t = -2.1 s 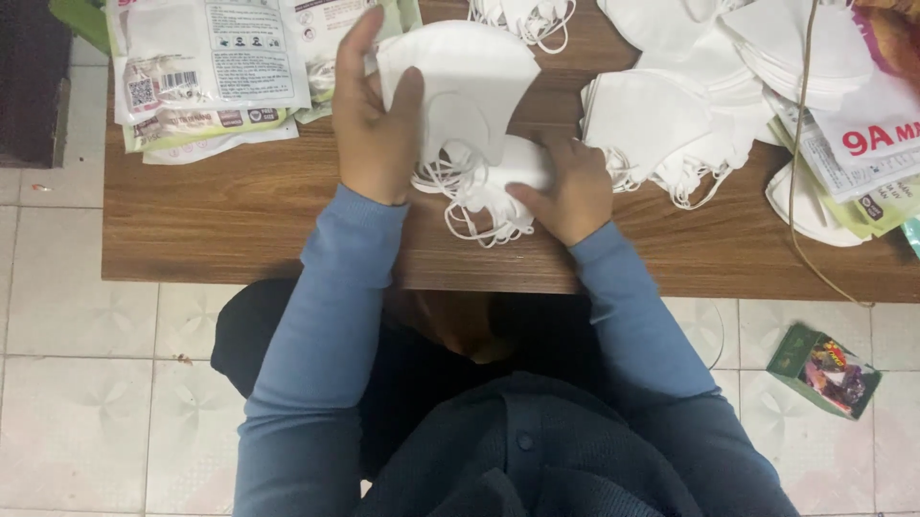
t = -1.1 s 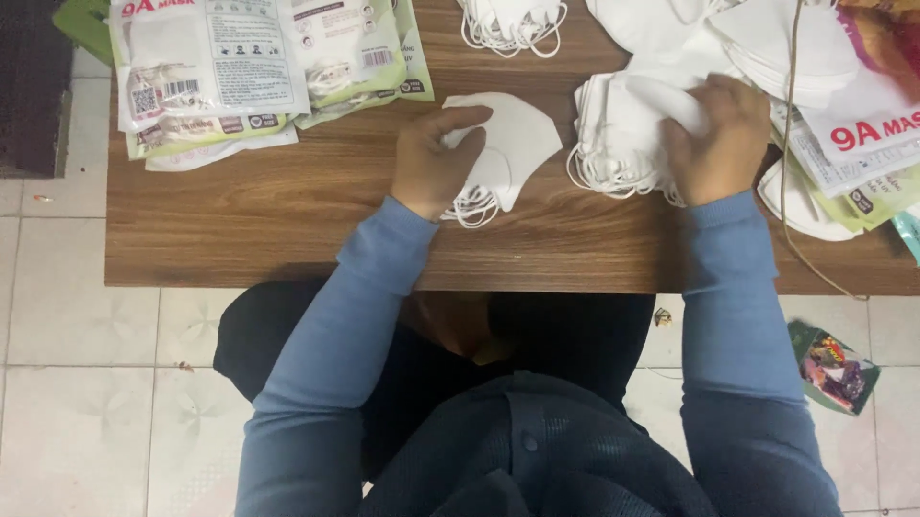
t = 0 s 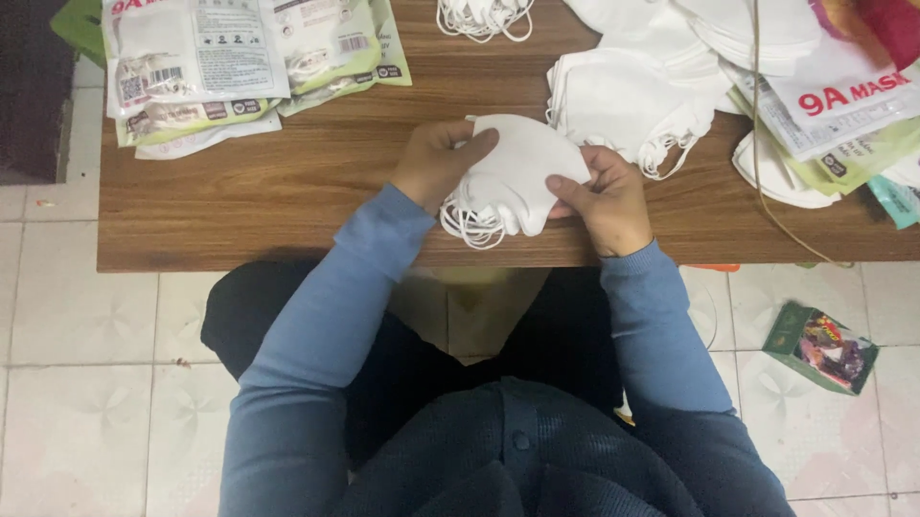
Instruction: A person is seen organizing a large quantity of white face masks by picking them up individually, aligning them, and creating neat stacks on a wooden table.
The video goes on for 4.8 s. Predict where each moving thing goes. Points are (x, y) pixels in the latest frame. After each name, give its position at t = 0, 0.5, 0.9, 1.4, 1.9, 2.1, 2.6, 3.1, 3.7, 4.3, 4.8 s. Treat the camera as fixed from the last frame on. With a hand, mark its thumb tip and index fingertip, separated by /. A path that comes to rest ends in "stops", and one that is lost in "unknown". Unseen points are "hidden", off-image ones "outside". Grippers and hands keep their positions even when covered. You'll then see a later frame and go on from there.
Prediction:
stack of white face masks: (496, 180) (521, 166) (515, 162) (523, 170) (523, 167) (520, 169) (520, 180) (524, 179) (524, 179) (515, 182) (525, 177)
white folded face mask: hidden hidden hidden (626, 101) (641, 107) (662, 107) (559, 173) (534, 176) (533, 178) hidden hidden
white folded face mask: hidden hidden hidden hidden hidden hidden hidden hidden (631, 111) (543, 179) (535, 178)
left hand: (501, 132)/(500, 135) (509, 132)/(507, 133) (499, 131)/(500, 128) (501, 144)/(503, 142) (501, 140)/(503, 140) (500, 142)/(501, 143) (493, 146)/(504, 151) (495, 154)/(501, 154) (496, 156)/(503, 154) (492, 154)/(499, 154) (502, 154)/(505, 151)
right hand: (545, 177)/(559, 163) (654, 119)/(662, 111) (626, 117)/(671, 70) (628, 121)/(668, 83) (647, 116)/(668, 96) (685, 117)/(708, 109) (579, 166)/(591, 158) (606, 133)/(612, 118) (664, 110)/(667, 100) (576, 158)/(581, 155) (631, 114)/(643, 92)

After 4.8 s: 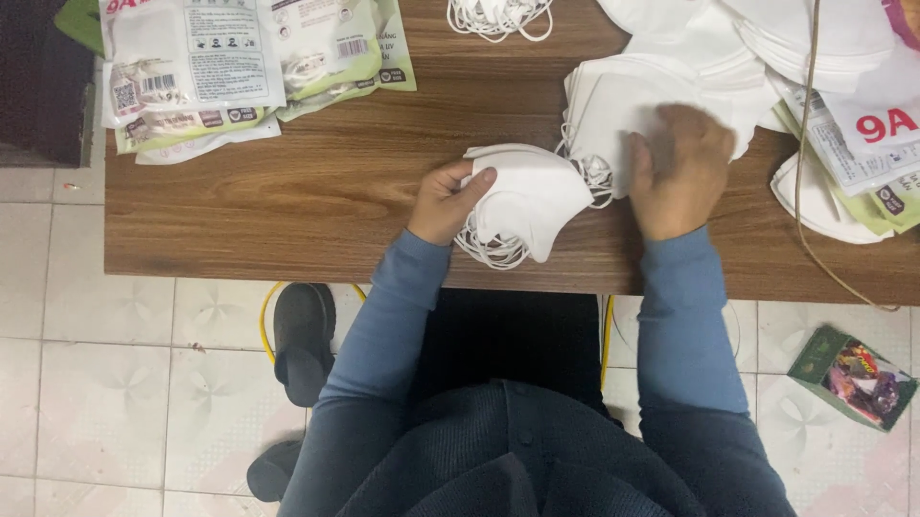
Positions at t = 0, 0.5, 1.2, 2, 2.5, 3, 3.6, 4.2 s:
stack of white face masks: (522, 197) (522, 197) (518, 200) (522, 200) (512, 205) (508, 206) (505, 219) (513, 220)
white folded face mask: (632, 115) (652, 127) (526, 202) (531, 200) hidden hidden hidden hidden
white folded face mask: hidden hidden hidden (640, 113) (558, 184) hidden hidden hidden
left hand: (497, 172)/(502, 167) (491, 174)/(499, 166) (503, 177)/(501, 172) (494, 177)/(498, 165) (488, 167)/(494, 168) (485, 189)/(466, 147) (433, 199)/(467, 197) (457, 211)/(477, 182)
right hand: (644, 133)/(658, 110) (687, 124)/(699, 122) (569, 156)/(573, 150) (663, 105)/(667, 84) (599, 153)/(593, 146) (568, 217)/(552, 181) (506, 241)/(537, 189) (514, 243)/(526, 212)

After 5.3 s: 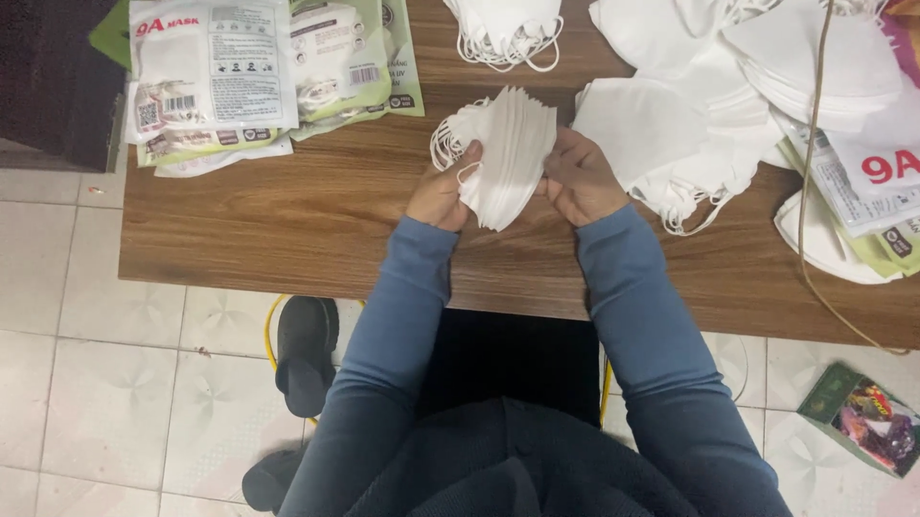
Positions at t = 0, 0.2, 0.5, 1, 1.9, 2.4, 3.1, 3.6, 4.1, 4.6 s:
right hand: (539, 156)/(535, 134) (542, 155)/(566, 92) (547, 155)/(545, 136) (536, 152)/(557, 97) (549, 148)/(541, 126) (534, 154)/(566, 90) (546, 145)/(537, 125) (542, 150)/(536, 125) (537, 155)/(548, 107) (538, 157)/(553, 102)

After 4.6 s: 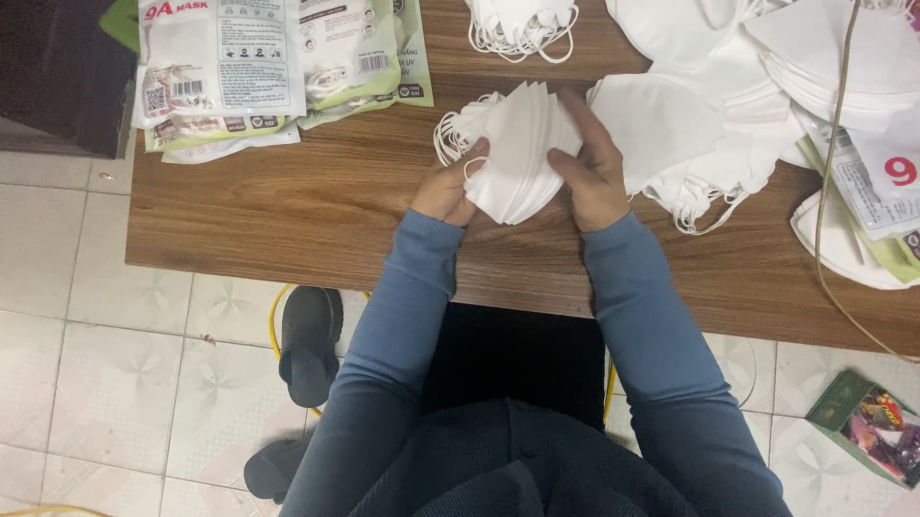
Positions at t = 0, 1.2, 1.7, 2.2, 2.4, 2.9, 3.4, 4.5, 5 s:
stack of white face masks: (512, 151) (511, 152) (528, 134) (507, 131) (505, 128) (512, 121) (506, 135) (645, 199) (647, 201)
white 9A MASK pouch: (894, 151) (894, 151) (894, 151) (894, 151) (894, 151) outside outside (443, 159) (446, 175)
left hand: (485, 151)/(487, 127) (488, 153)/(490, 128) (428, 157)/(478, 105) (505, 158)/(496, 118) (502, 156)/(491, 110) (504, 156)/(500, 113) (500, 158)/(493, 123) (525, 192)/(494, 142) (522, 218)/(512, 156)
right hand: (550, 152)/(568, 96) (553, 145)/(560, 98) (548, 146)/(614, 80) (654, 177)/(658, 161) (883, 176)/(898, 133) outside outside (635, 197)/(667, 173) (641, 194)/(672, 171)

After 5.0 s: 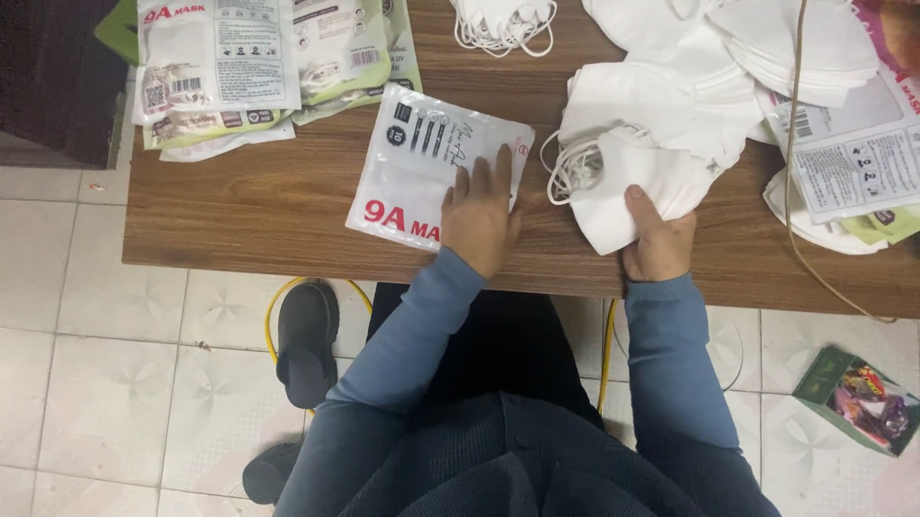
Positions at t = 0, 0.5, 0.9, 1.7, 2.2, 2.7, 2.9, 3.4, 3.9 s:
stack of white face masks: (632, 184) (634, 183) (634, 184) (526, 236) (501, 227) (489, 217) hidden hidden hidden
white 9A MASK pouch: (438, 169) (444, 180) (445, 179) (450, 187) (435, 199) (427, 203) (457, 217) (500, 262) (249, 73)
left hand: (514, 209)/(502, 148) (525, 209)/(509, 153) (514, 212)/(516, 156) (515, 213)/(502, 184) (475, 204)/(466, 179) (506, 231)/(495, 180) (541, 258)/(536, 216) (474, 276)/(442, 225) (235, 101)/(251, 42)
right hand: (626, 177)/(655, 155) (628, 178)/(658, 156) (629, 178)/(659, 156) (540, 226)/(534, 184) (509, 219)/(516, 191) (505, 221)/(499, 219) (506, 223)/(502, 220) (492, 235)/(496, 231) (558, 218)/(550, 204)

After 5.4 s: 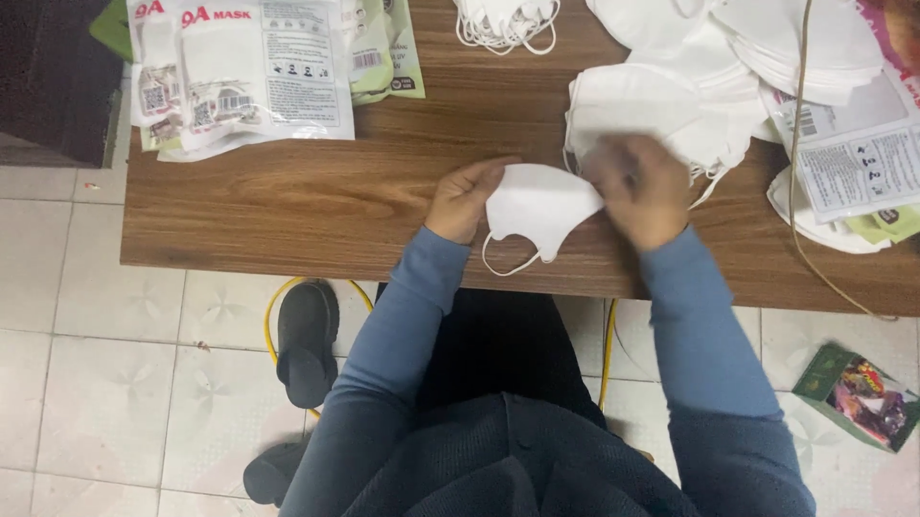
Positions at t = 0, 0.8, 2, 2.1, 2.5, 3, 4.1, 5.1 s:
white folded face mask: (539, 205) (540, 198) (509, 216) (509, 216) (509, 216) (512, 209) (527, 206) (527, 207)
white folded face mask: hidden (628, 112) (545, 201) (544, 201) (545, 199) (548, 195) hidden hidden
white folded face mask: hidden hidden hidden hidden hidden (617, 121) (548, 198) (546, 198)
white folded face mask: hidden hidden hidden hidden hidden hidden (622, 103) (631, 141)
right hand: (596, 154)/(600, 143) (635, 125)/(649, 74) (551, 182)/(558, 182) (552, 181)/(558, 181) (585, 148)/(593, 138) (648, 107)/(652, 94) (610, 129)/(616, 107) (666, 124)/(668, 105)

